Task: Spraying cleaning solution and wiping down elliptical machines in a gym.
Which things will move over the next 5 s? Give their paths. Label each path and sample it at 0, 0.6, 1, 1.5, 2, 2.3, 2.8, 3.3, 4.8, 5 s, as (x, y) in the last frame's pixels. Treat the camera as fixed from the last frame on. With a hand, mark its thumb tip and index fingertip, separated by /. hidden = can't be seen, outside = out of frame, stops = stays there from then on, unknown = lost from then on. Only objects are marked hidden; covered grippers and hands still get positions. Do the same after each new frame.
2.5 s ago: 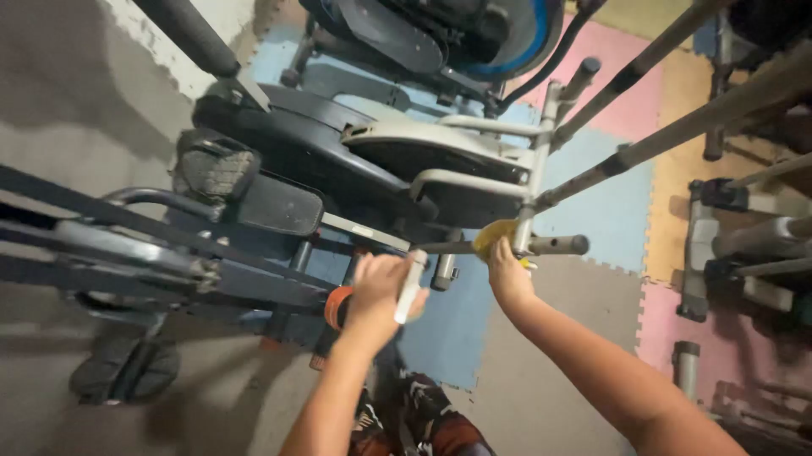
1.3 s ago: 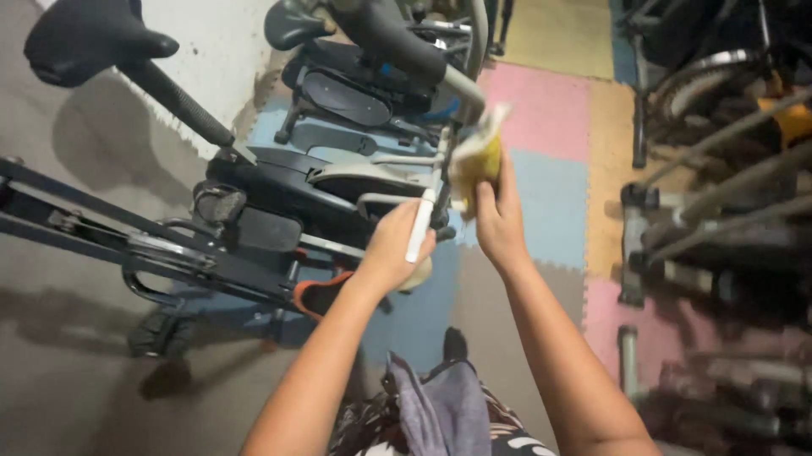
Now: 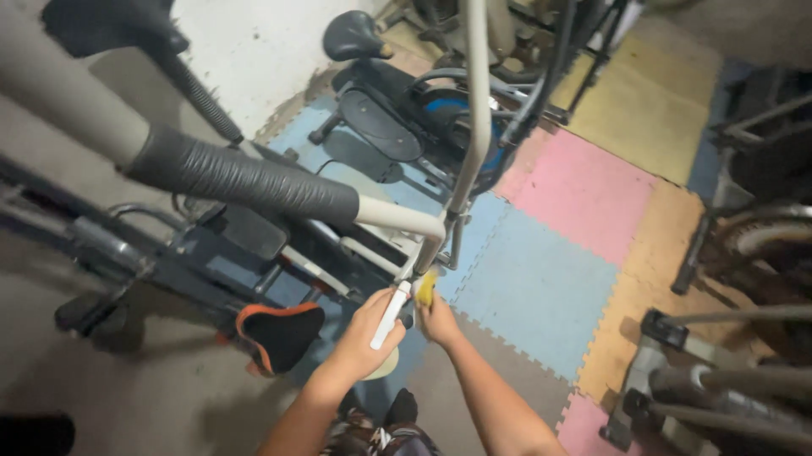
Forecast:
white and pale yellow spray bottle: (384, 337) (411, 320) (462, 265) (484, 190) (481, 121) (460, 122) (480, 100) (514, 54) (524, 53) (533, 67)
yellow, white and blue cleaning cloth: (426, 286) (476, 263) (511, 139) (454, 55) outside outside outside outside outside outside
left hand: (399, 323)/(401, 292) (442, 309)/(437, 292) (477, 241)/(474, 225) (484, 168)/(474, 140) (492, 80)/(491, 60) (473, 68)/(465, 65) (489, 44)/(472, 39) (511, 1)/outside (524, 6)/outside (517, 43)/(516, 10)
right hand: (419, 303)/(423, 291) (476, 304)/(472, 271) (532, 164)/(527, 143) (486, 96)/(461, 48) outside outside outside outside outside outside

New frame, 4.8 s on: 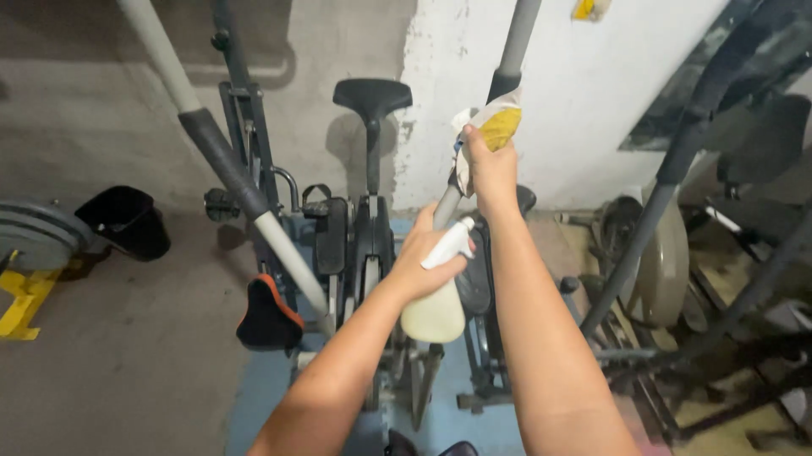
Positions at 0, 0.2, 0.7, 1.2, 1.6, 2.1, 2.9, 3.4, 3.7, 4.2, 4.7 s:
white and pale yellow spray bottle: (435, 294) (420, 306) (352, 366) (348, 385) (361, 378) (380, 370) (395, 363) (351, 434) (361, 445) (362, 448) (379, 449)
yellow, white and blue cleaning cloth: (487, 133) (467, 166) (405, 282) (399, 334) (415, 359) (431, 361) (450, 376) outside (425, 418) (398, 421) (400, 438)
left hand: (463, 263)/(469, 249) (423, 278)/(443, 257) (368, 339)/(383, 322) (368, 373)/(378, 357) (375, 370)/(388, 350) (394, 366)/(405, 348) (407, 364)/(420, 348) (364, 430)/(374, 413) (372, 444)/(380, 421) (368, 453)/(379, 431) (386, 450)/(394, 434)
right hand: (470, 130)/(474, 129) (446, 170)/(451, 170) (382, 291)/(396, 283) (384, 338)/(393, 325) (408, 377)/(408, 361) (411, 379)/(406, 360) (438, 371)/(446, 395) outside (430, 409)/(417, 397) (405, 413)/(404, 406) (407, 420)/(406, 421)

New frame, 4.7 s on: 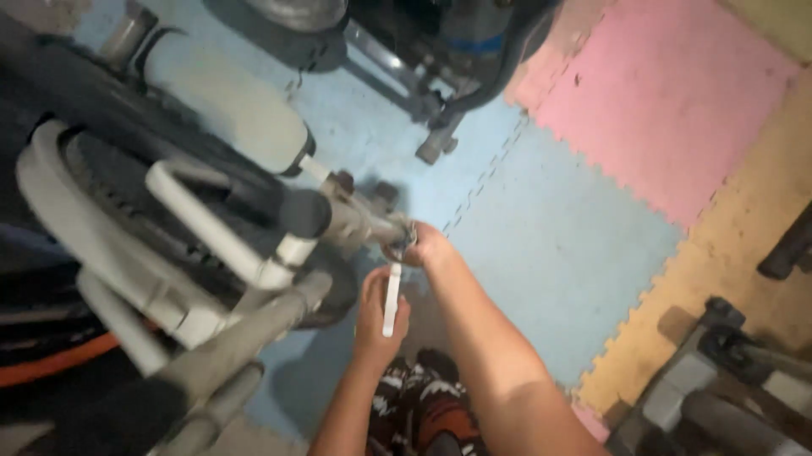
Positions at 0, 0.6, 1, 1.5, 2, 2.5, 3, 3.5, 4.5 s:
white and pale yellow spray bottle: (391, 307) (389, 308) (378, 382) outside outside hidden hidden hidden hidden
yellow, white and blue cleaning cloth: (405, 237) (404, 243) (370, 259) (347, 310) outside hidden hidden hidden hidden
left hand: (400, 298)/(390, 271) (400, 301)/(390, 271) (395, 379)/(377, 333) outside unknown
right hand: (393, 214)/(391, 217) (395, 228)/(390, 227) (372, 228)/(355, 230) (384, 268)/(327, 276) unknown

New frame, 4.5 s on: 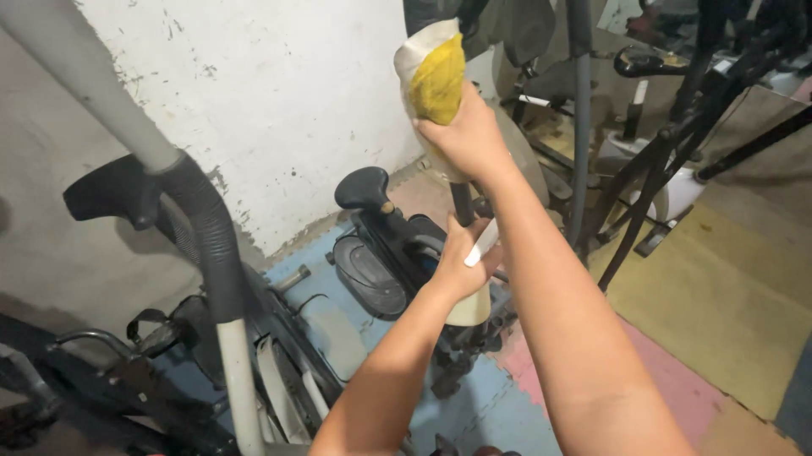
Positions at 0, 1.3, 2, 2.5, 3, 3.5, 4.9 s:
white and pale yellow spray bottle: (471, 285) (516, 264) (510, 261) (509, 262) (513, 198) (519, 208) (466, 381)
yellow, white and blue cleaning cloth: (431, 79) (441, 53) (538, 22) outside outside outside (505, 292)
left hand: (500, 251)/(500, 225) (536, 233)/(527, 213) (536, 241)/(528, 216) (528, 241)/(526, 220) (527, 147)/(520, 129) (523, 153)/(516, 147) (483, 365)/(483, 337)
right hand: (421, 114)/(454, 76) (434, 44)/(459, 16) (507, 48)/(506, 31) outside outside outside (489, 305)/(495, 294)

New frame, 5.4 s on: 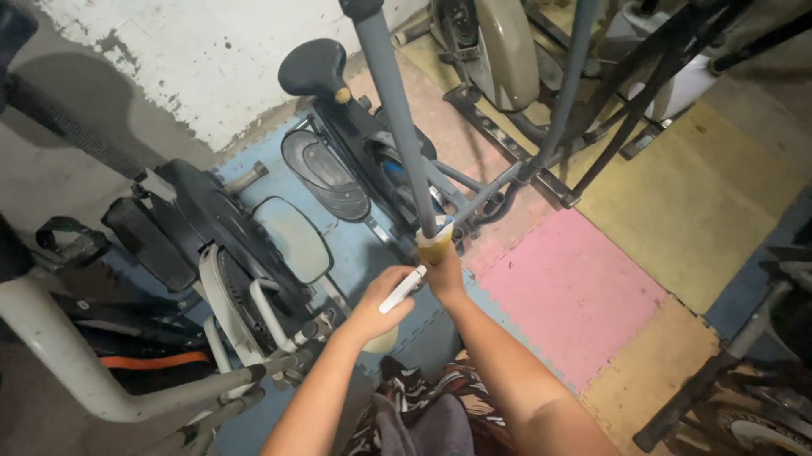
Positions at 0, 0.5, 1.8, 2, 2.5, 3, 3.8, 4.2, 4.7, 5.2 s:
white and pale yellow spray bottle: (387, 317) (432, 314) (485, 276) (487, 268) (491, 247) (494, 245) (492, 252) (492, 260) (491, 249) (496, 218)
yellow, white and blue cleaning cloth: (435, 243) (464, 249) (514, 193) (487, 167) (463, 201) (449, 195) (442, 209) (434, 233) (442, 214) (494, 164)
left hand: (410, 302)/(415, 275) (459, 297)/(461, 286) (496, 259)/(481, 244) (498, 254)/(482, 238) (494, 229)/(478, 221) (498, 232)/(477, 225) (495, 239)/(471, 235) (496, 246)/(471, 245) (495, 234)/(471, 230) (501, 205)/(477, 197)
right hand: (419, 253)/(428, 237) (469, 256)/(462, 256) (515, 196)/(502, 195) (493, 183)/(489, 172) (474, 203)/(468, 200) (460, 204)/(449, 191) (452, 212)/(447, 215) (441, 235)/(423, 234) (463, 214)/(437, 218) (501, 172)/(498, 174)

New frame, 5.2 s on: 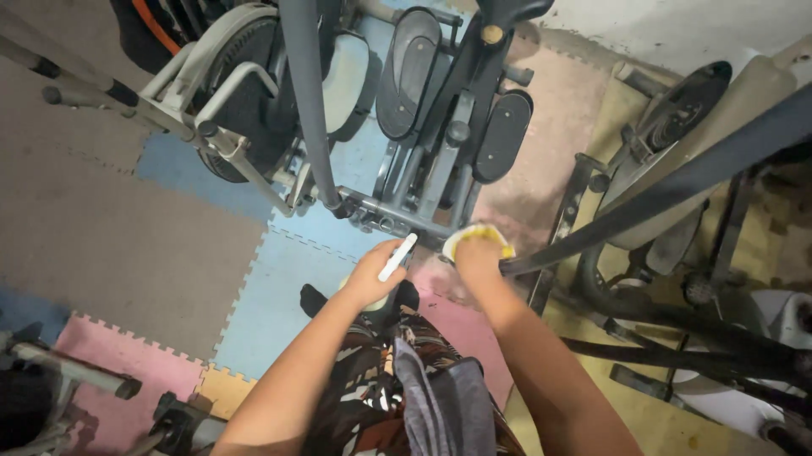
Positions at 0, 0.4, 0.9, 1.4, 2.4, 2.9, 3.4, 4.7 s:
white and pale yellow spray bottle: (386, 272) (381, 276) (416, 292) (455, 322) (494, 346) (507, 365) (580, 350) (628, 317)
yellow, white and blue cleaning cloth: (478, 241) (450, 244) (552, 249) outside (553, 259) (526, 269) outside outside
left hand: (402, 271)/(403, 241) (397, 277)/(400, 248) (435, 297)/(451, 272) (496, 320)/(519, 286) (524, 338)/(530, 299) (539, 355)/(555, 324) (650, 340)/(681, 306) (702, 288)/(719, 263)
right hand: (471, 252)/(472, 250) (445, 280)/(446, 241) (568, 312)/(568, 279) (792, 111)/outside (533, 270)/(562, 249) (519, 280)/(526, 256) outside outside

